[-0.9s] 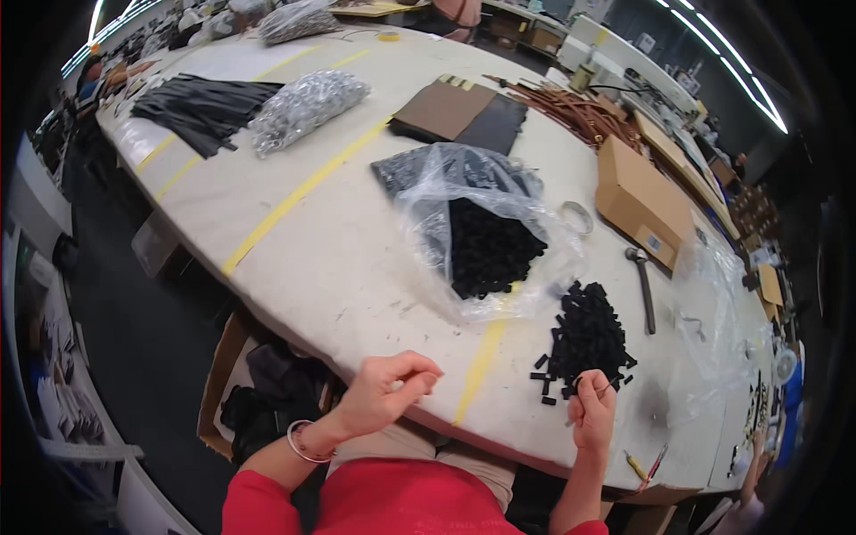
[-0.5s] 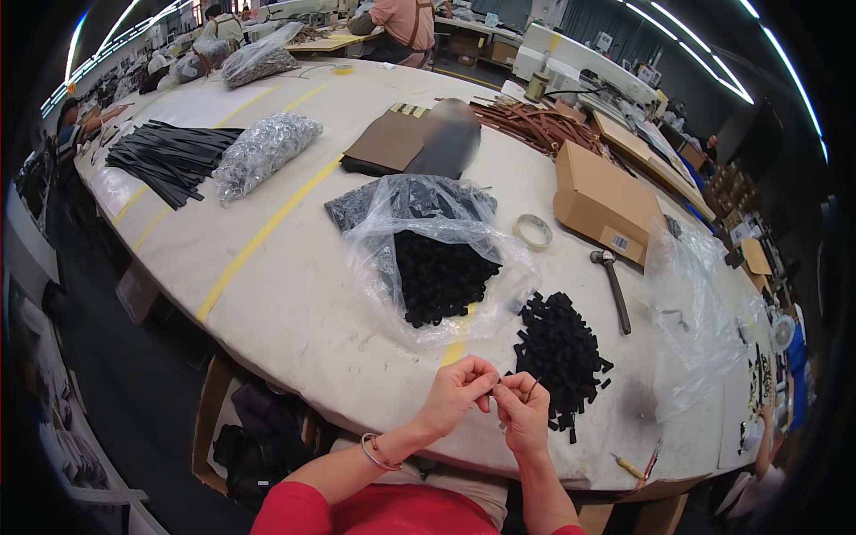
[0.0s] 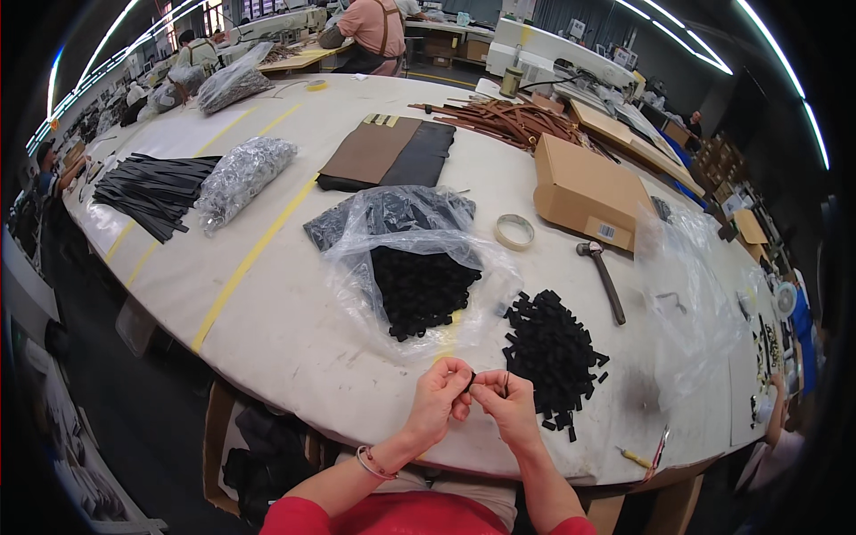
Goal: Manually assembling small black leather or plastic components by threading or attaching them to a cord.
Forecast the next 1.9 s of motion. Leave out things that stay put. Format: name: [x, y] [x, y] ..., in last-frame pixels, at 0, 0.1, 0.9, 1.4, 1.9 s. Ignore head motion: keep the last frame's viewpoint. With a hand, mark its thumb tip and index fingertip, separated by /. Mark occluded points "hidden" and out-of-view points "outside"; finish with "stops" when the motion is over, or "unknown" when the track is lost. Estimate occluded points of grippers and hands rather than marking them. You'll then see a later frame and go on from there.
small black leather loop: [471, 380] [469, 380] [466, 388] [469, 390] [464, 402]
small dark metal thread snips: [506, 384] [504, 383] [498, 389] [488, 402] [487, 417]
left hand: [465, 371]/[469, 373] [463, 370]/[467, 373] [461, 379]/[462, 383] [465, 398]/[459, 398] [460, 400]/[459, 404]
right hand: [473, 386]/[474, 383] [472, 386]/[473, 383] [468, 394]/[469, 392] [473, 395]/[476, 395] [469, 408]/[472, 401]

